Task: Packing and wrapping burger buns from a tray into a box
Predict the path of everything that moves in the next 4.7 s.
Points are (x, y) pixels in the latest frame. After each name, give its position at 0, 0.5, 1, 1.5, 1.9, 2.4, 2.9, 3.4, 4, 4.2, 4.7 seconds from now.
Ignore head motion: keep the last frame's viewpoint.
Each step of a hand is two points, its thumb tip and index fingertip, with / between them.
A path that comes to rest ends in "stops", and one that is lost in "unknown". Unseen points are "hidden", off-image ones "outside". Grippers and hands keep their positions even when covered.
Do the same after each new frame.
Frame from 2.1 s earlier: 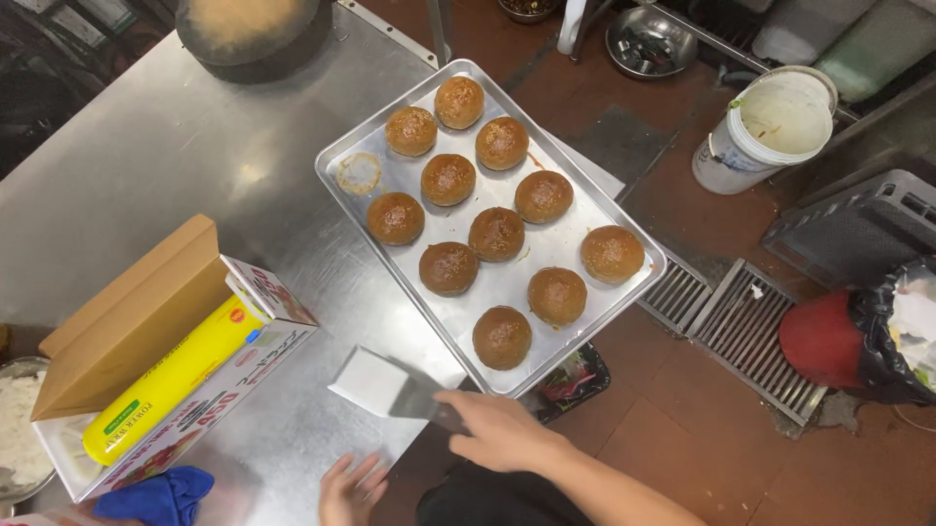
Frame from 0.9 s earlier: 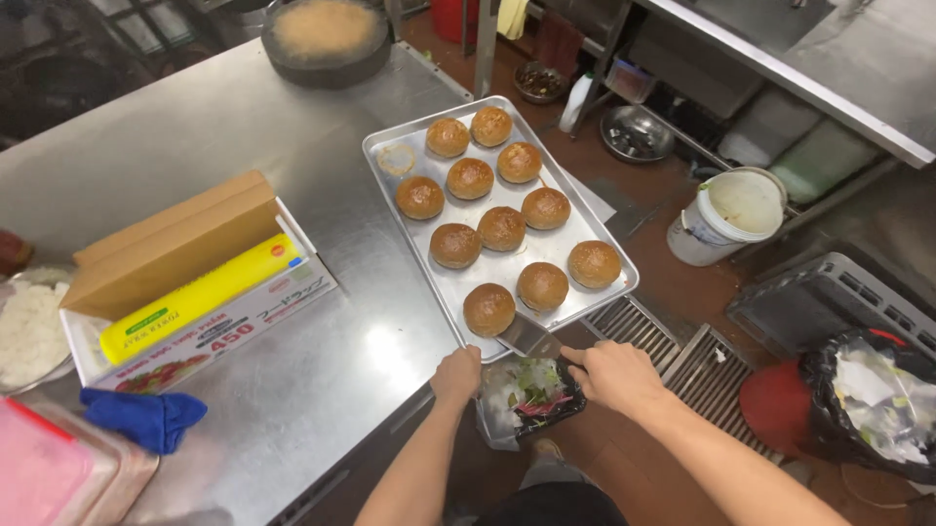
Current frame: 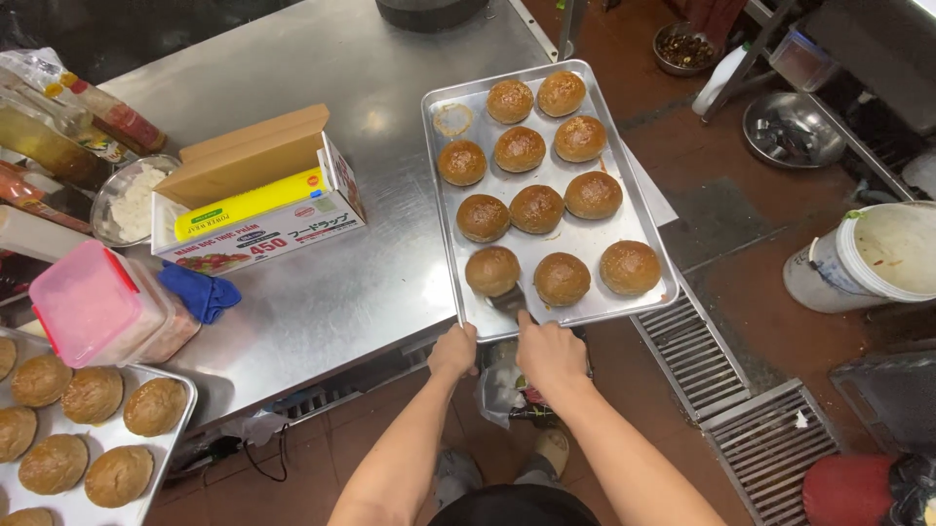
metal spatula with dark handle: (510, 302) (535, 348) (518, 310) (473, 267) (475, 215) (460, 199) (455, 171) (432, 205) (505, 248) (510, 237) (530, 205)
stained metal baking tray: (544, 200) (541, 197) (513, 198) (519, 205) (524, 199) (532, 188) (540, 192) (535, 197) (523, 198) stops
glazed burger bun: (461, 162) (461, 162) (461, 162) (461, 162) (461, 162) (461, 162) (463, 153) (455, 133) stops
glazed burger bun: (537, 209) (537, 209) (537, 209) (537, 209) (537, 209) (537, 209) (537, 209) (537, 209) (537, 209) (532, 204) (524, 181)
glazed burger bun: (483, 218) (483, 218) (483, 218) (483, 218) (475, 190) (452, 188) stops
glazed burger bun: (493, 270) (493, 271) (502, 299) (478, 267) stops
left hand: (463, 349)/(466, 351) (482, 313)/(456, 282) (515, 329)/(516, 280) (451, 270)/(433, 245) (452, 269)/(437, 242) (450, 268)/(433, 236) (450, 271)/(433, 240) (452, 277)/(444, 261) (452, 271)/(442, 252) stops
right hand: (538, 345)/(527, 315) (563, 389)/(558, 363) (523, 377)/(543, 352) (483, 299)/(498, 293) (477, 241)/(484, 235) (468, 240)/(470, 225) (454, 204)/(458, 191) (436, 238)/(448, 236) (489, 288)/(503, 289) (493, 271)/(504, 272) (511, 247)/(522, 241)

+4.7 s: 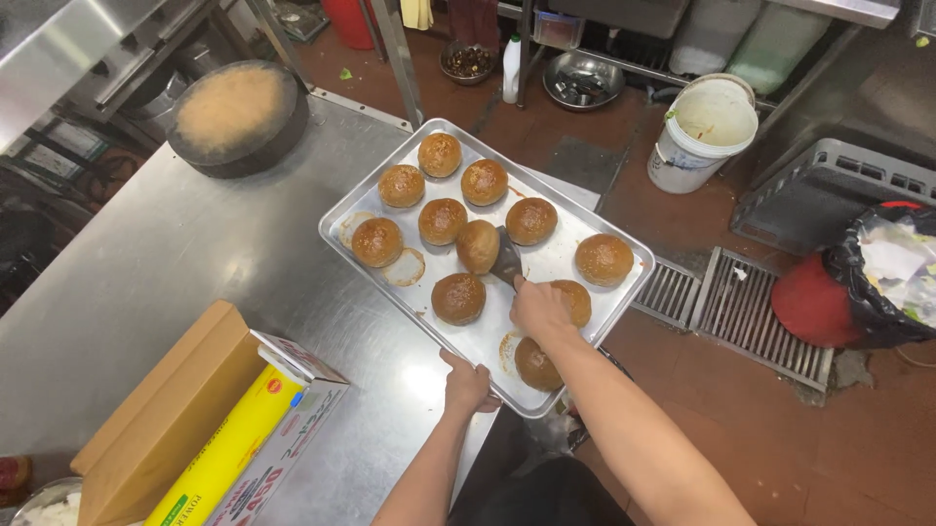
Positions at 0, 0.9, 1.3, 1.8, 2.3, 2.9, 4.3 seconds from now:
metal spatula with dark handle: (507, 263) (515, 308) (581, 273) (531, 246) (474, 254) (446, 221) (470, 217)
glazed burger bun: (442, 221) (442, 221) (442, 221) (442, 221) (442, 221) (419, 209) (400, 273)
left hand: (481, 370)/(451, 357) (457, 370)/(432, 358) (489, 268)/(456, 235) (441, 283)/(433, 289) (450, 364)/(444, 372) stops
right hand: (521, 309)/(521, 297) (552, 327)/(538, 310) (629, 319)/(620, 295) (569, 276)/(559, 263) (513, 284)/(493, 267) (470, 249)/(464, 241) (497, 229)/(486, 222)

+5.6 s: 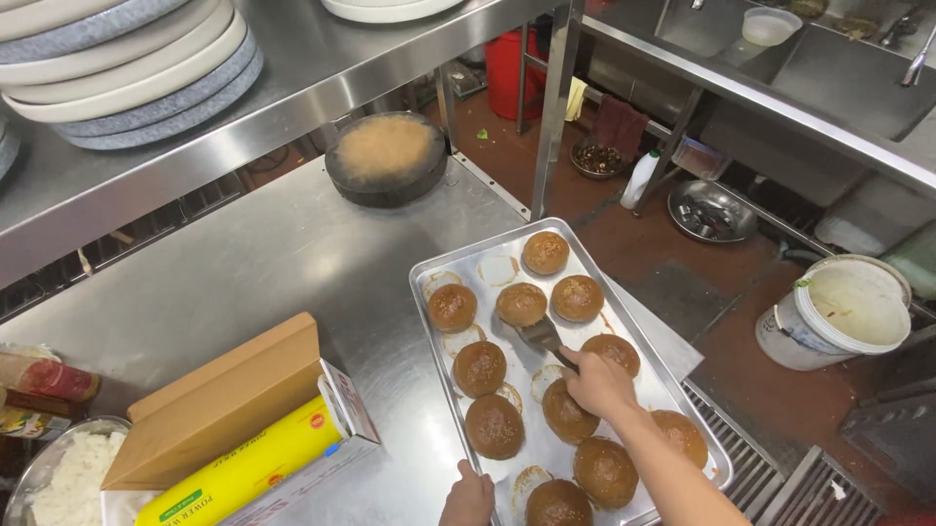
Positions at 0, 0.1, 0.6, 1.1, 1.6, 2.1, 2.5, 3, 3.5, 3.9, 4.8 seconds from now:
metal spatula with dark handle: (544, 338) (527, 321) (560, 361) (564, 378) (557, 345) (567, 328) (533, 362) (525, 319) (523, 304) (539, 378) (627, 426)
stained metal baking tray: (559, 377) (560, 377) (560, 380) (564, 404) (562, 403) (566, 395) (568, 398) (574, 398) (574, 397) (561, 391) (538, 395)
glazed burger bun: (521, 304) (504, 285) (484, 300) stops
glazed burger bun: (546, 253) (546, 253) (546, 253) (546, 253) (546, 253) (546, 253) (546, 253) (523, 265) (519, 268) (522, 280) (522, 280)
left hand: (486, 476)/(475, 478) (485, 476)/(474, 477) (478, 467)/(475, 478) (503, 481)/(496, 484) (483, 446)/(470, 443) (486, 444)/(473, 441) (486, 448)/(476, 447) (486, 449)/(474, 447) (478, 445)/(472, 446) (461, 416)/(452, 423) (472, 492)/(454, 470)
right hand: (566, 368)/(560, 346) (544, 353)/(539, 330) (575, 405)/(572, 395) (570, 434)/(567, 420) (552, 385)/(557, 361) (559, 366)/(570, 336) (536, 411)/(540, 378) (525, 366)/(529, 334) (522, 348)/(526, 314) (559, 418)/(555, 392) (646, 486)/(644, 474)

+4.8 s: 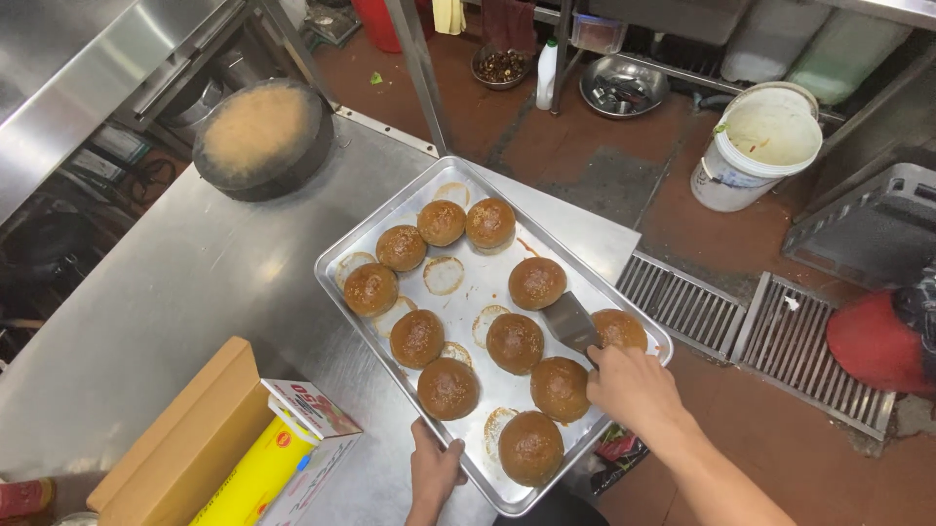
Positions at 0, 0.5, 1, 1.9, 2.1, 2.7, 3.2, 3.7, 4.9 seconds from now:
metal spatula with dark handle: (575, 327) (539, 301) (514, 280) (533, 285) (570, 292) (540, 271) (488, 303) (605, 329) (612, 394)
stained metal baking tray: (491, 327) (475, 319) (476, 320) (480, 314) (479, 315) (481, 309) (486, 312) (476, 312) (465, 316)
glazed burger bun: (537, 282) (511, 269) (489, 248) (482, 254) stops
glazed burger bun: (515, 342) (515, 342) (515, 342) (515, 342) (515, 342) (485, 295) (440, 286) (410, 279) (410, 279)
glazed burger bun: (560, 389) (560, 389) (560, 389) (560, 389) (560, 389) (560, 389) (560, 389) (560, 389) (576, 375)
left hand: (457, 440)/(435, 426) (461, 433)/(438, 428) (460, 433)/(437, 428) (458, 436)/(437, 425) (457, 436)/(436, 427) (456, 435)/(443, 435) (463, 440)/(451, 444) (461, 436)/(449, 450) (481, 444)/(478, 467)
right hand: (605, 377)/(603, 365) (565, 345)/(553, 316) (545, 309)/(529, 284) (582, 297)/(562, 281) (604, 288)/(599, 273) (574, 268)/(569, 261) (513, 309)/(510, 306) (670, 342)/(656, 334) (658, 427)/(641, 403)

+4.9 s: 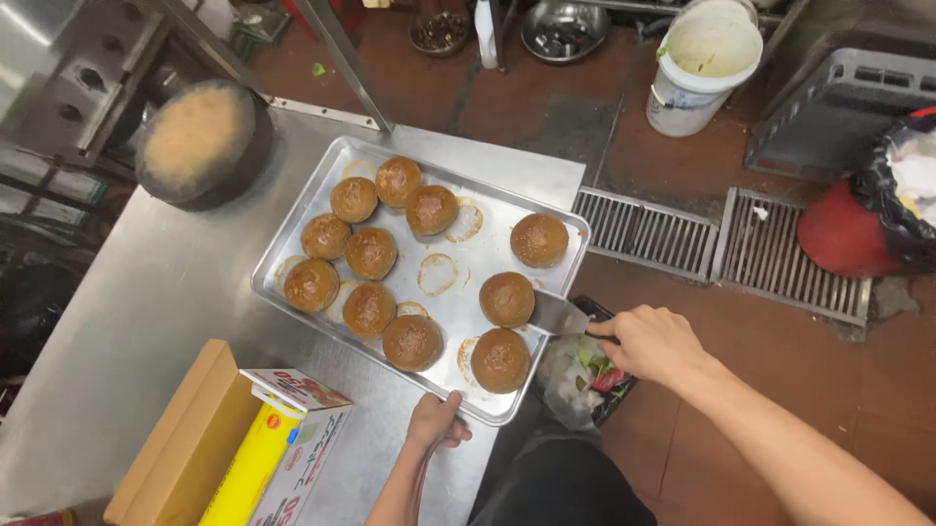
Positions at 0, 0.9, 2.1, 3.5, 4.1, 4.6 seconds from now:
metal spatula with dark handle: (563, 319) (491, 299) (511, 332) (543, 278) (502, 262) (474, 363)
stained metal baking tray: (424, 278) (420, 277) (404, 285) (399, 287) (399, 278) (376, 288)
glazed burger bun: (538, 240) (538, 240) (538, 240) (514, 240) (452, 243) (440, 274)
glazed burger bun: (507, 298) (439, 262) stops
glazed burger bun: (500, 359) (500, 359) (500, 359) (500, 359) (500, 359) (431, 404)
left hand: (458, 394)/(461, 416) (451, 394)/(452, 405) (445, 398)/(450, 403) (450, 394)/(453, 403) (432, 409)/(445, 411) (392, 413)/(401, 433)
right hand: (607, 339)/(592, 322) (526, 319)/(516, 307) (501, 371)/(515, 372) (575, 321)/(564, 291) (541, 273)/(532, 258) (496, 350)/(483, 339)

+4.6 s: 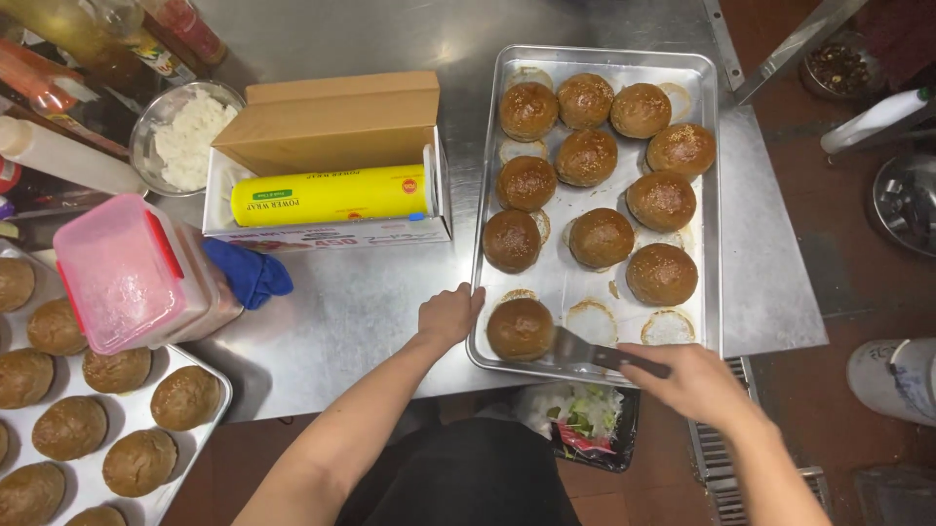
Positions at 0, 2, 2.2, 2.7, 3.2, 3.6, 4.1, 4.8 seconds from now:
metal spatula with dark handle: (588, 354) (256, 437) (170, 503) (131, 513) (107, 524) (89, 524) outside outside
stained metal baking tray: (598, 212) (438, 303) (438, 303) (438, 303) (438, 303) (438, 303) (438, 303) hidden
shiny metal baking tray: (73, 402) outside (2, 450) outside (6, 455) outside outside outside
brown burger bun: hidden (136, 470) (136, 470) (136, 470) (136, 470) (105, 481) (58, 505) outside
left hand: (481, 291)/(464, 304) outside/(157, 524) (177, 513)/(174, 512) (176, 513)/(177, 509) (180, 508)/(192, 504) (169, 511)/(181, 507) (175, 508)/(186, 505) outside
right hand: (621, 373)/(614, 348) (295, 468)/(293, 422) (216, 514)/(210, 474) (183, 519)/(189, 516) (139, 522)/(164, 503) outside/(126, 517) outside outside

